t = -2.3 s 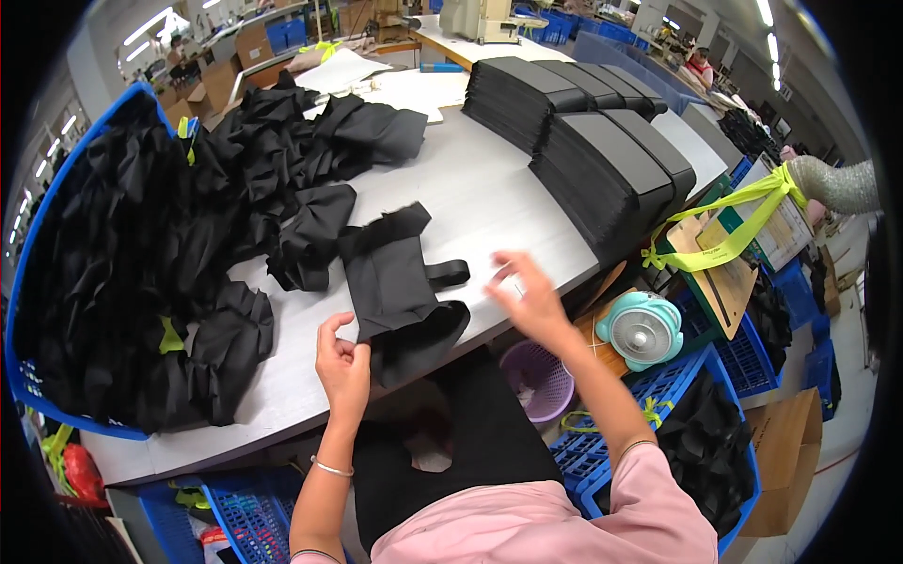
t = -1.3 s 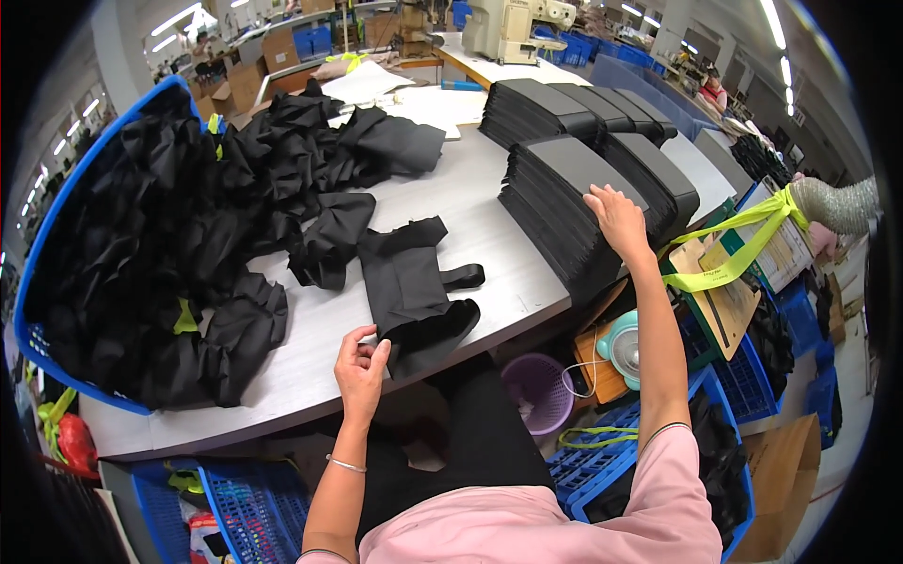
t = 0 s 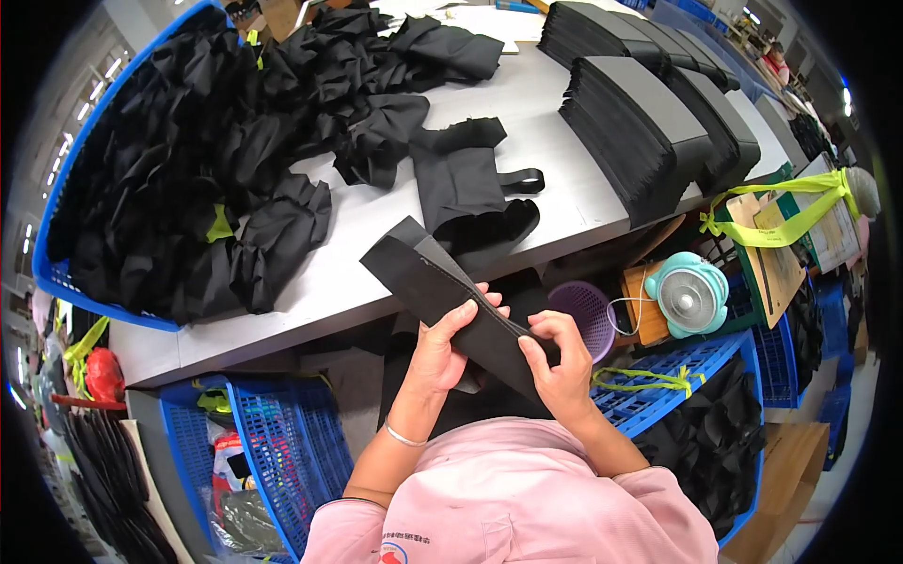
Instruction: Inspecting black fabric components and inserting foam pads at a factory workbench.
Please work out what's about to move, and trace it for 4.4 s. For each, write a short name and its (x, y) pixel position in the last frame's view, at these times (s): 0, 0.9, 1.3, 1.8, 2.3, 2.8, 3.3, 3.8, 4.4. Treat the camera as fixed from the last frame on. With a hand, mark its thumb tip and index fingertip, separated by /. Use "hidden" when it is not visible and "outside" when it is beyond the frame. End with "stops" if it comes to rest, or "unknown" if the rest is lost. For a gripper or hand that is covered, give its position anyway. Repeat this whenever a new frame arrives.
black fabric sleeve with strap loop: (466, 180) (484, 163) (471, 196) (531, 216) (534, 224) (535, 237) (537, 232) (534, 224) (515, 214)
dark grey foam pad: (459, 306) (524, 304) (503, 291) (526, 328) (531, 337) hidden hidden hidden hidden
left hand: (471, 306)/(478, 285) (478, 255)/(497, 229) (451, 264)/(469, 236) (494, 338)/(492, 282) (496, 311)/(506, 263) (510, 325)/(525, 275) (522, 341)/(510, 277) (495, 325)/(489, 276) (480, 315)/(483, 291)
right hand: (526, 344)/(531, 335) (529, 308)/(529, 276) (512, 322)/(508, 285) (540, 271)/(541, 249) (556, 276)/(541, 260) (563, 280)/(542, 266) (544, 277)/(528, 264) (529, 279)/(532, 258) (496, 303)/(497, 276)

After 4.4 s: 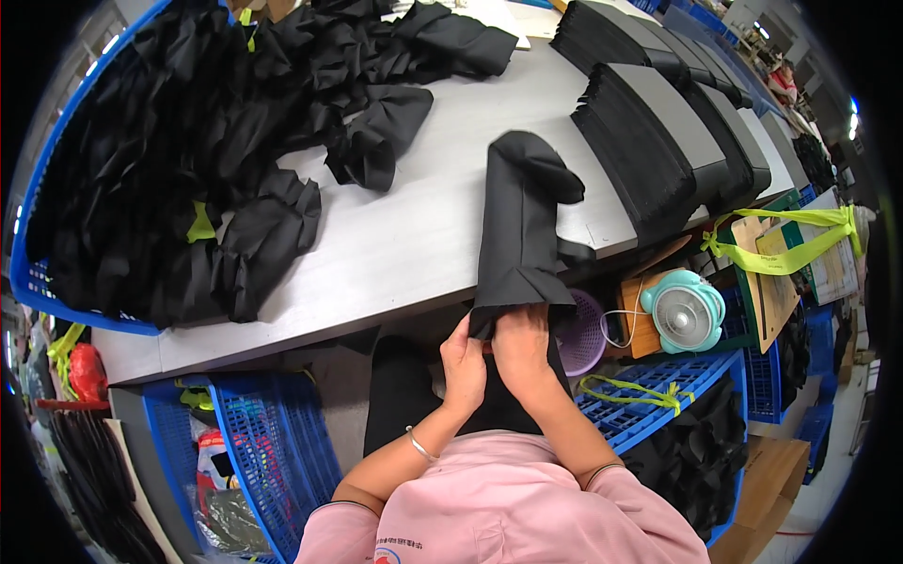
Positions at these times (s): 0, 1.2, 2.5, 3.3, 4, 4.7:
black fabric sleeve with strap loop: (522, 228) (495, 285) (505, 346) (486, 346) (563, 346) hidden
dark grey foam pad: hidden (490, 224) (508, 285) (480, 279) hidden hidden
left hand: (477, 331)/(481, 305) (441, 315)/(470, 316) (479, 350)/(477, 329) (472, 348)/(468, 328) (520, 424)/(525, 405) (491, 411)/(497, 405)
right hand: (494, 320)/(497, 292) (490, 364)/(484, 350) (524, 345)/(530, 338) (573, 326)/(552, 318) (594, 371)/(591, 376) (713, 399)/(738, 400)

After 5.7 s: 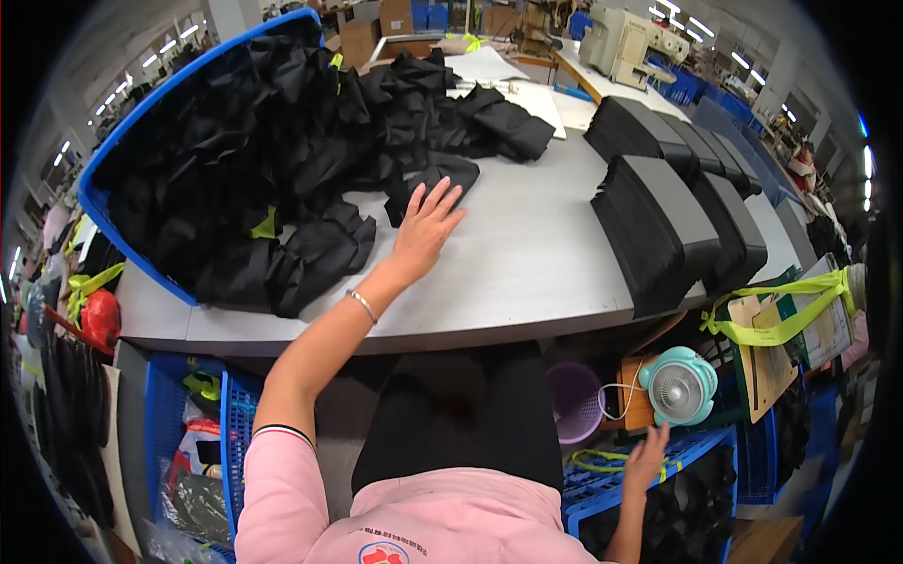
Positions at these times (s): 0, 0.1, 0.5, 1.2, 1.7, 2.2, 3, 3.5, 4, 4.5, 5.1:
black fabric sleeve with strap loop: (430, 186) (435, 182) (434, 193) (476, 256) (521, 268) (542, 363) (567, 307) (495, 290) (432, 265) (489, 365) (515, 436)
left hand: (438, 224)/(461, 210) (425, 216)/(439, 210) (402, 227)/(405, 226) (491, 316)/(499, 301) (542, 382)/(548, 372) (569, 452)/(583, 420) (548, 397)/(557, 380) (466, 245)/(466, 253) (420, 209)/(419, 209) (492, 284)/(501, 282) (611, 425)/(619, 421)
right hand: (642, 446)/(651, 428) (613, 436)/(618, 417) (496, 387)/(489, 374) (480, 334)/(484, 322) (509, 307)/(494, 292) (548, 334)/(516, 307) (542, 258)/(545, 243) (471, 320)/(469, 315) (475, 346)/(486, 319) (525, 332)/(519, 338) (416, 387)/(424, 402)

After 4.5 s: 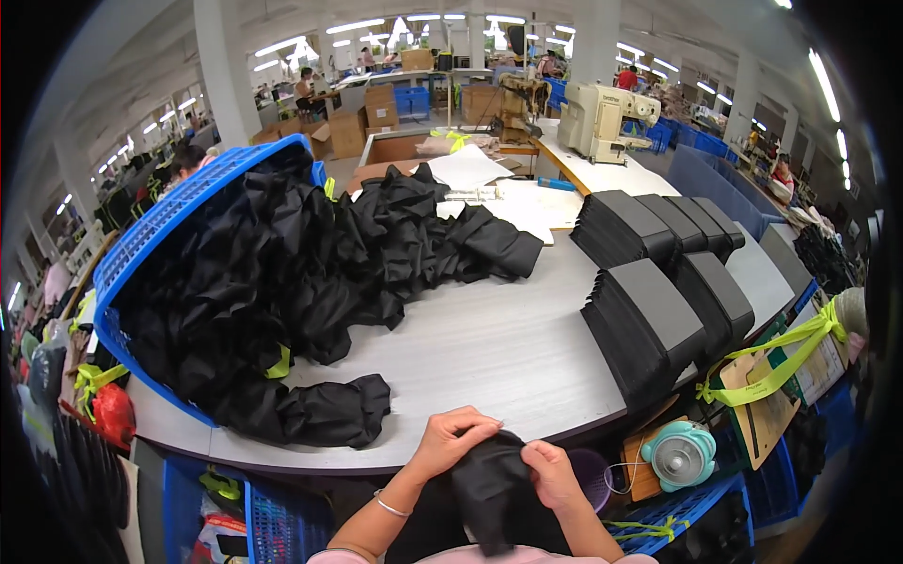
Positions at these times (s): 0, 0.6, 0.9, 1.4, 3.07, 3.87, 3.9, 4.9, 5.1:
black fabric sleeve with strap loop: (494, 486) (526, 536) (480, 479) (463, 493) (481, 497) (459, 473) (464, 467) (495, 366) (495, 366)
left hand: (491, 427)/(499, 422) (611, 509)/(619, 503) (528, 452)/(524, 416) (480, 472)/(485, 437) (500, 504)/(507, 481) (468, 467)/(475, 455) (469, 463)/(475, 452) (507, 455)/(495, 422) (510, 435)/(494, 406)
right hand: (523, 454)/(518, 458) (432, 503)/(440, 515) (492, 481)/(485, 469) (517, 479)/(518, 475) (531, 465)/(524, 449) (522, 488)/(529, 485) (531, 479)/(537, 480) (651, 319)/(658, 311) (652, 322)/(657, 315)

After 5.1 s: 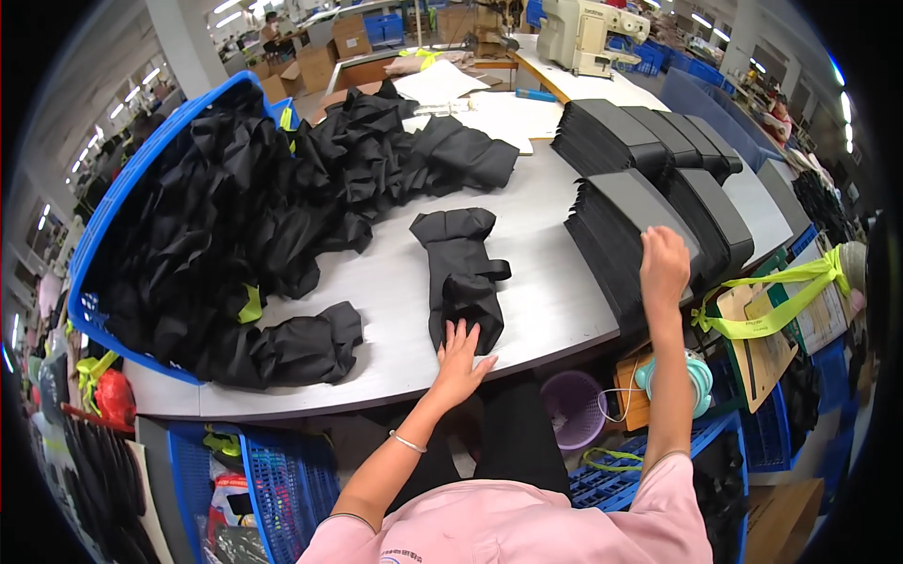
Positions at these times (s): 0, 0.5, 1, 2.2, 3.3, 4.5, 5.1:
black fabric sleeve with strap loop: (460, 278) (460, 278) (460, 278) (465, 316) (501, 339) (508, 319) (492, 315)
dark grey foam pad: (646, 210) (511, 368) (480, 398) (495, 420) (520, 416) hidden hidden
left hand: (493, 359)/(475, 328) (500, 399)/(529, 392) (491, 401)/(508, 388) (485, 389)/(517, 361) (488, 409)/(500, 374) (453, 392)/(455, 365) (476, 406)/(482, 406)
right hand: (645, 238)/(651, 231) (519, 420)/(520, 413) (522, 430)/(531, 419) (485, 380)/(490, 381) (521, 355)/(503, 352) (505, 361)/(509, 342) (476, 387)/(473, 368)

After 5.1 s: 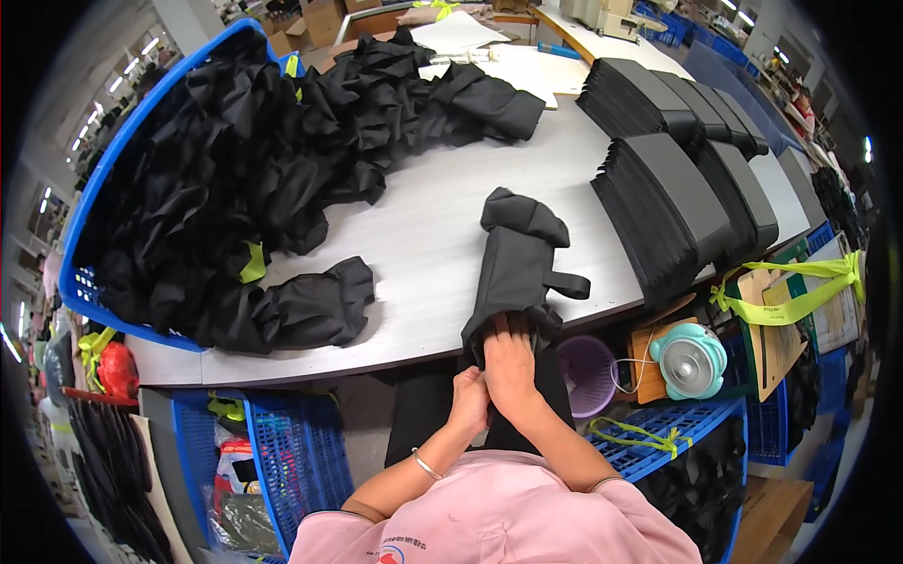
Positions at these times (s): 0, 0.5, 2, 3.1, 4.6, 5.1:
black fabric sleeve with strap loop: (516, 275) (495, 266) (428, 285) (470, 292) (502, 375) (507, 385)
dark grey foam pad: hidden hidden hidden hidden (495, 327) (522, 337)
left hand: (491, 371)/(498, 371) (500, 363)/(508, 366) (425, 347)/(427, 342) (462, 295)/(455, 268) (464, 370)/(473, 362) (475, 375)/(486, 374)
right hand: (492, 351)/(490, 331) (483, 330)/(486, 321) (446, 357)/(442, 338) (463, 367)/(466, 365) (605, 323)/(595, 297) (533, 368)/(532, 350)

